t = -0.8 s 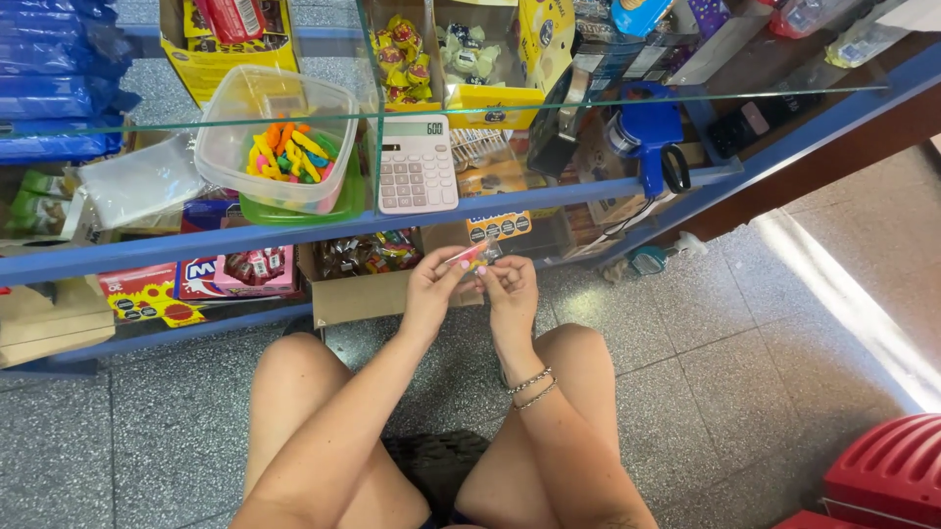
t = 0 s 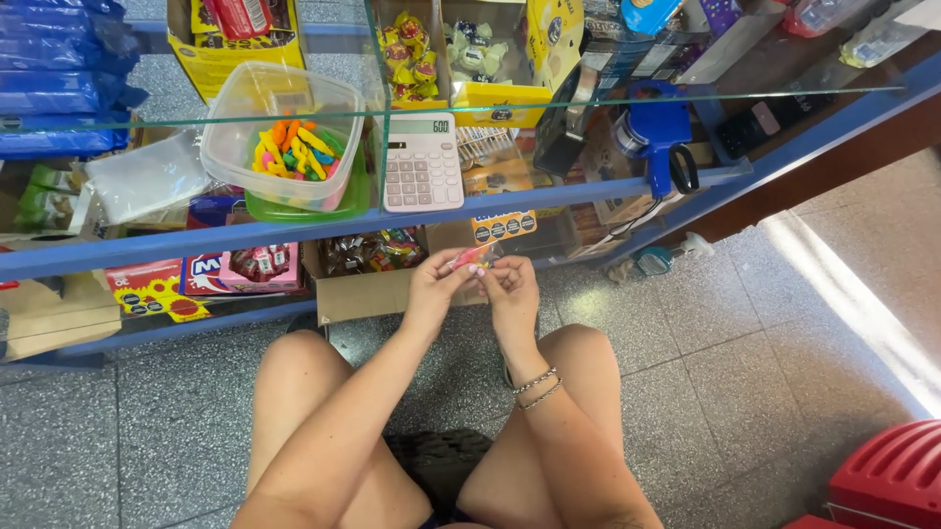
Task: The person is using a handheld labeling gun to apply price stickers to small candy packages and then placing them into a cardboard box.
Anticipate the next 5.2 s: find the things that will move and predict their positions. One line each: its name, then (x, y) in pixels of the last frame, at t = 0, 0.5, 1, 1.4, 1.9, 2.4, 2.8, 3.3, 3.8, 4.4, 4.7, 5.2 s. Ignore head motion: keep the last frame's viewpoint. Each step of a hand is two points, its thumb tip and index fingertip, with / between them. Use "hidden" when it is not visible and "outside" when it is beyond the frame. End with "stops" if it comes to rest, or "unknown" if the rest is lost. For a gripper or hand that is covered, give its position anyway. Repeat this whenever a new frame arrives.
small clear bag of colorful candy: (470, 259) (475, 263) (477, 274) (486, 267) (480, 269) (463, 276) (463, 264) (446, 255) (430, 261) (375, 237) hidden hidden
blue price labeling gun: (656, 129) (656, 129) (656, 129) (656, 129) (656, 129) (659, 125) (674, 170) (516, 309) (488, 321) (558, 302) (572, 296) (548, 292)
left hand: (477, 264)/(473, 247) (472, 265)/(470, 256) (477, 269)/(477, 263) (477, 276)/(483, 260) (479, 271)/(479, 254) (455, 266)/(456, 263) (457, 253)/(457, 248) (434, 242)/(448, 244) (417, 234)/(429, 240) (390, 235)/(379, 234) (384, 261)/(387, 259) (382, 249)/(380, 243)
right hand: (479, 269)/(495, 264) (479, 271)/(495, 268) (479, 270)/(481, 263) (524, 253)/(487, 262) (486, 275)/(483, 255) (644, 173)/(683, 161) (647, 215)/(673, 219) (497, 353)/(508, 344) (479, 360)/(487, 356) (530, 326)/(521, 333) (538, 322)/(530, 328) (518, 319)/(512, 327)

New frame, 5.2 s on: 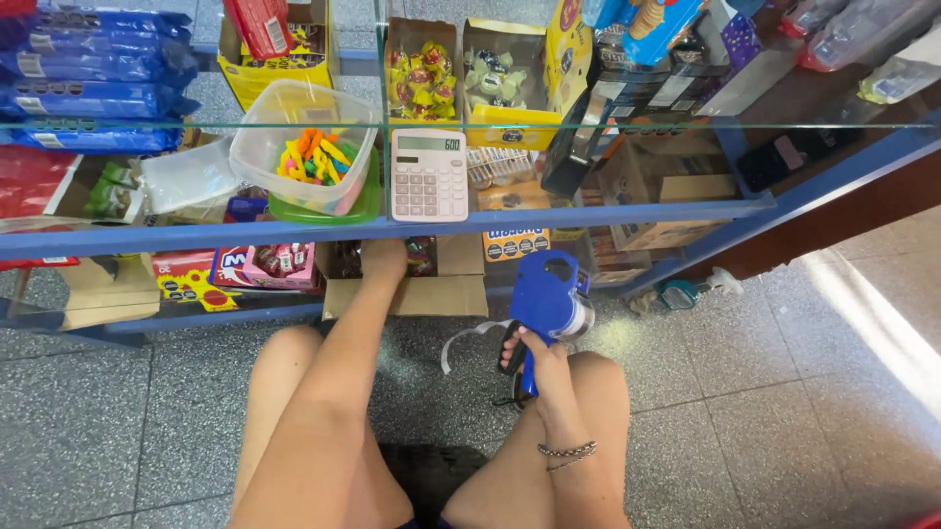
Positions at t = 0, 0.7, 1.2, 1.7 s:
blue price labeling gun: (547, 304) (534, 294) (531, 293) (634, 240)
left hand: (400, 254)/(399, 250) (431, 253)/(432, 253) (408, 255)/(413, 236) (428, 297)/(440, 278)
right hand: (517, 330)/(512, 338) (507, 324)/(502, 332) (504, 323)/(499, 332) (602, 280)/(620, 273)

